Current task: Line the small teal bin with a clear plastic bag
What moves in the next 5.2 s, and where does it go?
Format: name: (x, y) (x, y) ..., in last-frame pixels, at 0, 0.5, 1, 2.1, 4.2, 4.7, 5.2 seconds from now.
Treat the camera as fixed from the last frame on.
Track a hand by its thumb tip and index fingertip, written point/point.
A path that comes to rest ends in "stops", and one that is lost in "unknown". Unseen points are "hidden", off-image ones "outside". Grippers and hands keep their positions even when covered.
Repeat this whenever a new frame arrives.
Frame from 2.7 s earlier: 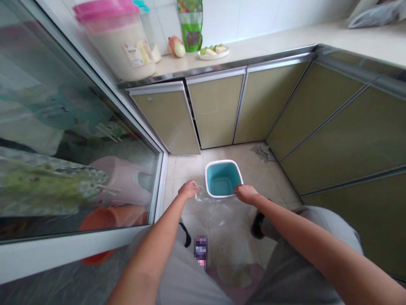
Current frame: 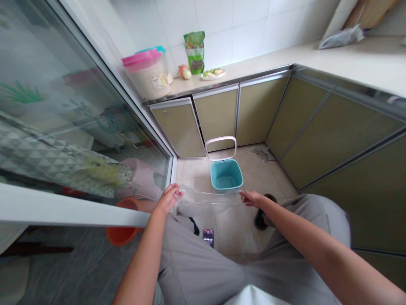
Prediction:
clear plastic bag: (211, 212) (210, 131) (234, 194) (226, 160) (221, 166) (225, 172) (227, 175)
left hand: (181, 187)/(177, 186) (158, 108)/(157, 104) (217, 206)/(216, 206) (195, 149)/(196, 145) (207, 163)/(208, 162) (214, 172)/(218, 170) (211, 182)/(213, 181)

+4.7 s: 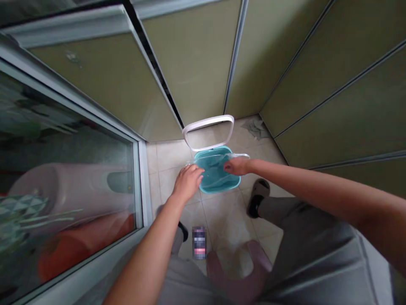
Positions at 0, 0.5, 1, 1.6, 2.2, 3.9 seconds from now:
left hand: (200, 177)/(204, 173) (196, 187)/(198, 185) (193, 196)/(195, 199) (191, 184)/(190, 184) (192, 172)/(192, 171) (183, 145)/(185, 146)
right hand: (228, 172)/(225, 173) (246, 178)/(242, 178) (245, 189)/(244, 189) (242, 173)/(242, 176) (242, 162)/(241, 160) (234, 134)/(233, 136)

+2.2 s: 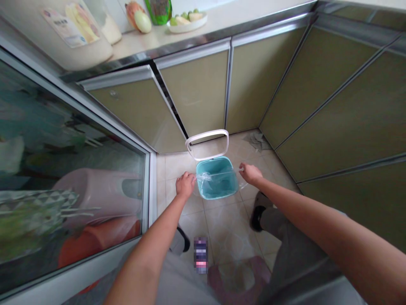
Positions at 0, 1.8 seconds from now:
left hand: (195, 179)/(195, 179) (188, 155)/(190, 156)
right hand: (240, 171)/(240, 169) (233, 146)/(232, 147)

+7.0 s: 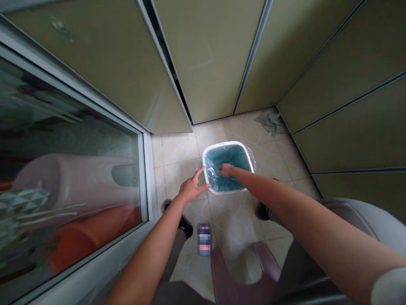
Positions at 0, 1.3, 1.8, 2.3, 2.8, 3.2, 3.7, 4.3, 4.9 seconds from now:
white hinged rim of the teal bin: (228, 167) (228, 167) (228, 167) (228, 167) (226, 168) (227, 167) (228, 157) (222, 128) (222, 128)
left hand: (210, 185)/(202, 167) (214, 201)/(211, 177) (194, 146)/(82, 50) (191, 174)/(176, 151) (199, 208)/(202, 208) (203, 210)/(207, 201) (210, 208)/(212, 186) (209, 207)/(212, 188) (199, 185)/(200, 180)
right hand: (217, 173)/(218, 171) (273, 177)/(265, 157) unknown

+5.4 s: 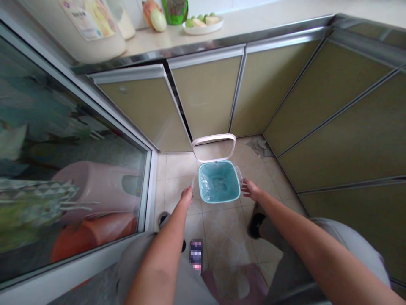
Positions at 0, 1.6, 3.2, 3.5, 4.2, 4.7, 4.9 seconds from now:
clear plastic bag: (219, 182) (221, 195) (239, 278) (223, 246) (221, 226) stops
left hand: (194, 185)/(193, 187) (187, 176)/(191, 178) (219, 285)/(214, 290) (198, 209)/(196, 211) (193, 198)/(188, 193) (198, 223)/(201, 213) (197, 225)/(199, 213)
right hand: (243, 180)/(241, 183) (266, 190)/(266, 202) (276, 287)/outside (250, 211)/(248, 216) (249, 187)/(249, 192) (237, 157)/(239, 149) (222, 142)/(221, 131)

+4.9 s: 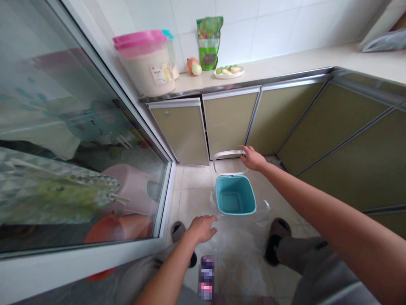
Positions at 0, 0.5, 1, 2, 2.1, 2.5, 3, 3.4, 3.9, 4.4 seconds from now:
white hinged rim of the teal bin: (231, 162) (235, 189) (236, 194) (247, 203) (247, 203) (247, 203) (247, 203) (239, 197) (238, 195) (235, 177)
left hand: (216, 229)/(218, 220) (217, 229)/(218, 220) (224, 221)/(224, 215) (201, 188)/(206, 197) (169, 213)/(204, 203) (204, 141)/(213, 158) (211, 188)/(209, 189) (209, 209)/(210, 209) (208, 212)/(211, 211) (219, 223)/(221, 211)
right hand: (241, 156)/(240, 147) (249, 205)/(250, 205) (252, 209)/(250, 209) (336, 144)/(316, 176) unknown

